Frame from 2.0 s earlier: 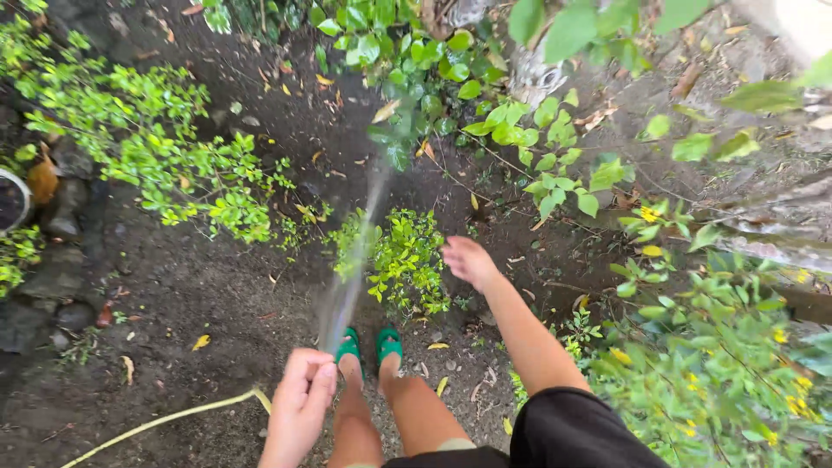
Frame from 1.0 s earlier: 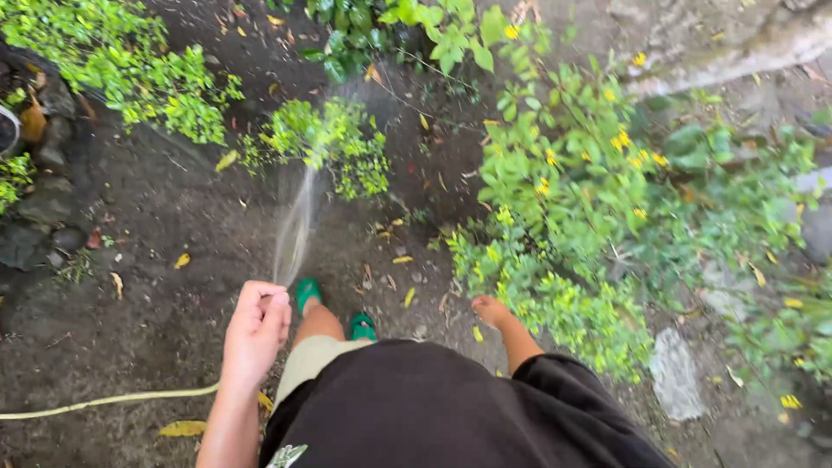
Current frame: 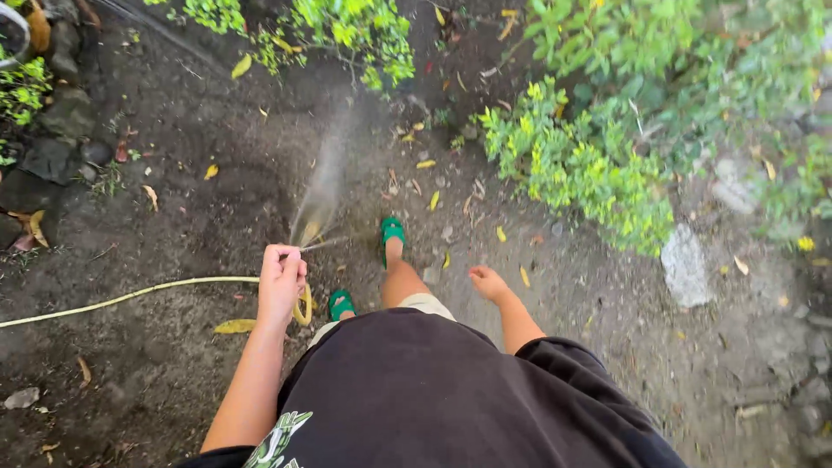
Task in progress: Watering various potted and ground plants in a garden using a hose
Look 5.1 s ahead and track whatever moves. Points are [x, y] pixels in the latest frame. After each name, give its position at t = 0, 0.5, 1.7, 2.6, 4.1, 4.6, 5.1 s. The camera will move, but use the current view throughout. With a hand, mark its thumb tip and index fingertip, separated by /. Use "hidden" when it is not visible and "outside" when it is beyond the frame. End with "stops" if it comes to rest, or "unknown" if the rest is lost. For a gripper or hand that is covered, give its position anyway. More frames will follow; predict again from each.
yellow garden hose: [169, 285] [211, 314] outside outside outside outside outside
left hand: [295, 252]/[296, 248] [357, 312]/[358, 312] [464, 443]/[463, 442] [444, 451]/[445, 448] [409, 424]/[407, 419] [408, 432]/[407, 426] [402, 428]/[401, 422]
right hand: [471, 273]/[470, 271] [490, 341]/[489, 336] [510, 459]/[507, 451] outside outside/[502, 464] [500, 464]/[497, 455] [502, 465]/[499, 457]

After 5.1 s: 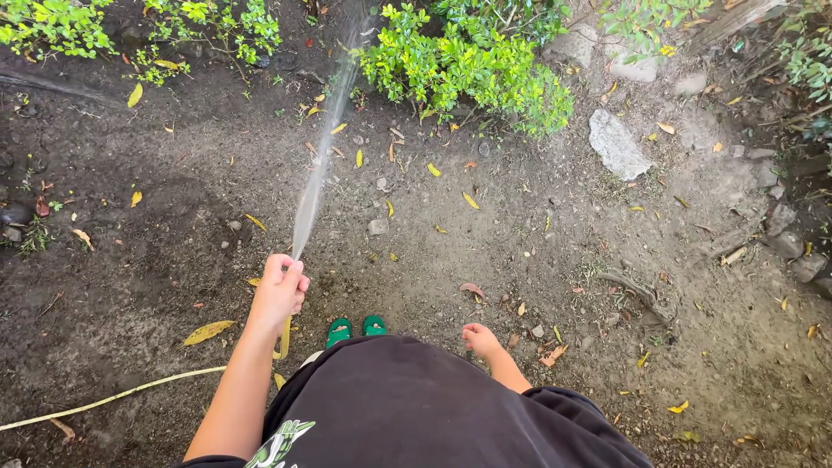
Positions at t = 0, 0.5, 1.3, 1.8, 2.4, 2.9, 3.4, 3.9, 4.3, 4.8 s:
yellow garden hose: [137, 389] [130, 395] [72, 422] [82, 422] [72, 426] [59, 434] [42, 443] [51, 439] outside outside
left hand: [297, 264]/[297, 262] [244, 278]/[245, 279] [240, 327]/[240, 329] [241, 332]/[242, 334] [213, 332]/[214, 333] [208, 335]/[208, 337] [176, 348]/[176, 349] [176, 346]/[176, 349] [154, 367]/[154, 369] [164, 347]/[162, 352]
right hand: [464, 331]/[462, 329] [459, 320]/[457, 318] [440, 299]/[439, 297] [445, 303]/[443, 301] [438, 300]/[437, 296] [439, 298]/[438, 295] [433, 298]/[433, 295] [432, 298]/[431, 296] [416, 284]/[416, 282] [353, 278]/[349, 276]

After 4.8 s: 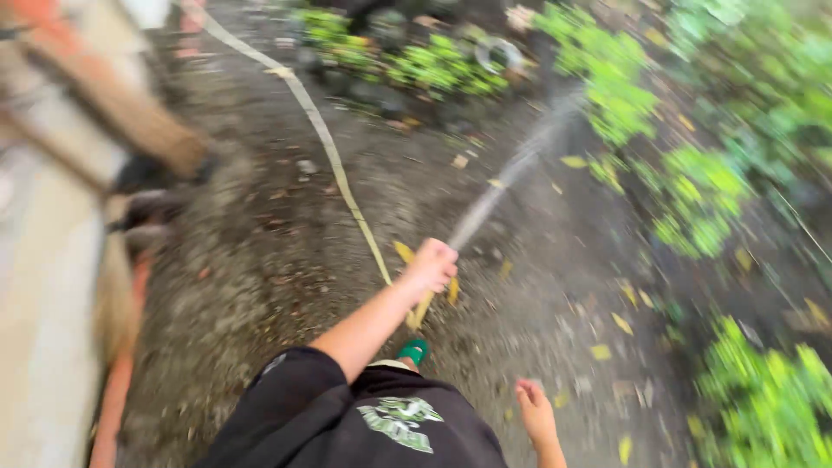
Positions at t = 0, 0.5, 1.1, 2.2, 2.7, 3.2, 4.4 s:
yellow garden hose: [354, 208] [350, 214] [409, 256] [595, 236] [642, 249] [656, 272] outside
left hand: [457, 255]/[451, 254] [457, 216]/[458, 222] [419, 283]/[419, 279] [644, 278]/[633, 280] [734, 316]/[724, 323] [811, 392]/[796, 399] outside
right hand: [517, 388]/[515, 381] [439, 264]/[428, 280] [655, 276]/[633, 284] unknown

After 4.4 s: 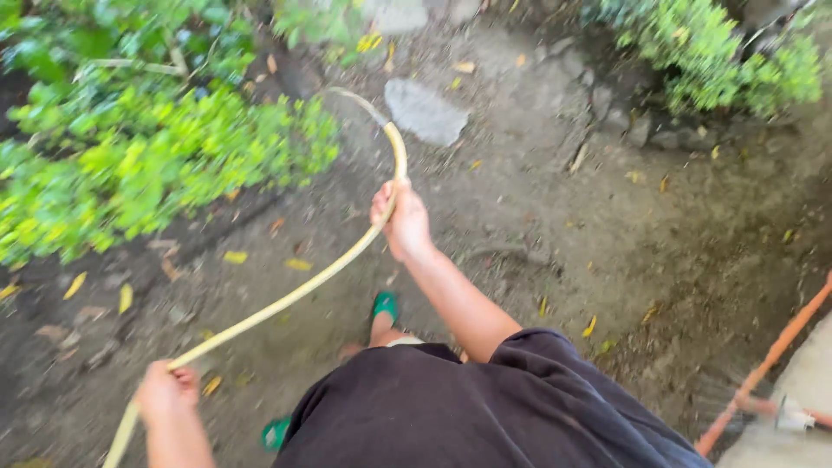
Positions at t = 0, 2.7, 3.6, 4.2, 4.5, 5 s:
yellow garden hose: [286, 300] [473, 16] [527, 228] [557, 210] [526, 202] [490, 202]
left hand: [173, 367]/[168, 374] outside [529, 166]/[507, 167] [566, 285]/[546, 291] [529, 276]/[529, 277] [486, 271]/[489, 268]

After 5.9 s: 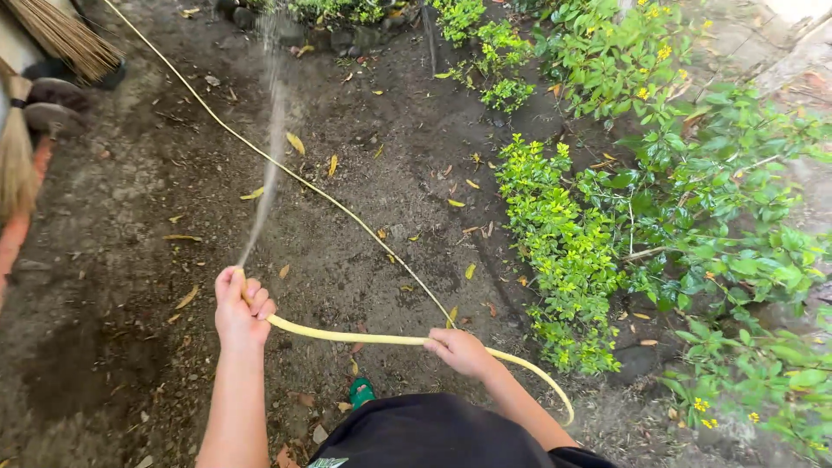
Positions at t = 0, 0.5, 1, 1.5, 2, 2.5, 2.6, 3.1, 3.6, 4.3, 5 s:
yellow garden hose: [364, 338] [351, 297] [370, 242] [368, 225] [323, 197] [335, 184] [336, 182] [313, 173] [350, 201] [354, 223] [344, 348]
left hand: [233, 273]/[231, 273] [219, 241]/[218, 240] [249, 181]/[250, 181] [259, 154]/[258, 150] [199, 124]/[197, 120] [255, 96]/[254, 94] [256, 92]/[254, 89] [201, 94]/[200, 87] [301, 103]/[302, 99] [335, 131]/[336, 129] [360, 245]/[360, 243]
right hand: [422, 344]/[435, 351] [415, 308]/[429, 320] [428, 263]/[442, 274] [423, 250]/[435, 261] [377, 222]/[390, 237] [391, 226]/[399, 241] [390, 225]/[399, 239] [367, 208]/[379, 226] [390, 242]/[400, 262] [386, 269]/[383, 291] [362, 411]/[351, 436]

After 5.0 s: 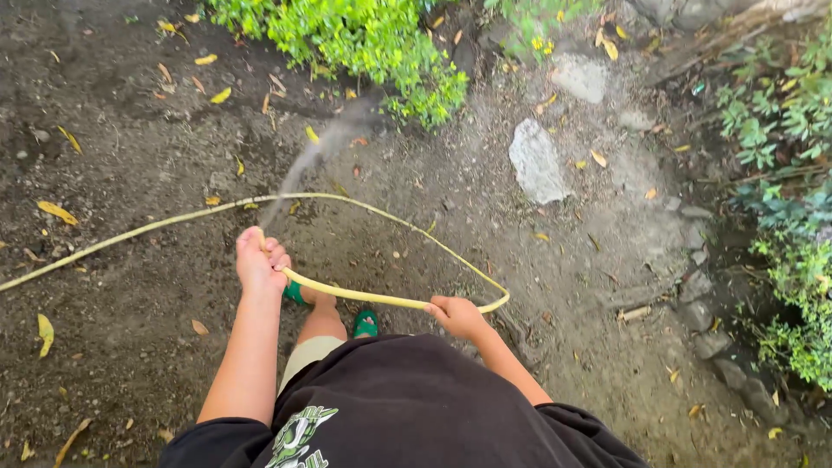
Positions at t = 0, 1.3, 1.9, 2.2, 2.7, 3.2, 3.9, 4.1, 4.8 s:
yellow garden hose: [364, 296] [284, 417] [276, 441] [298, 448] [349, 457] outside outside outside outside
left hand: [255, 232]/[253, 231] [162, 342]/[160, 340] [153, 346]/[152, 347] [175, 358]/[174, 360] [235, 397]/[239, 392] [246, 415]/[245, 410] [274, 457]/[278, 450] outside [287, 466]/[293, 459]
right hand: [426, 302]/[438, 319] [357, 415]/[372, 423] [343, 450]/[356, 459] [369, 449]/[379, 457] [414, 445]/[418, 454] [416, 456]/[420, 462] [427, 463]/outside [429, 467]/outside [413, 455]/[415, 462]

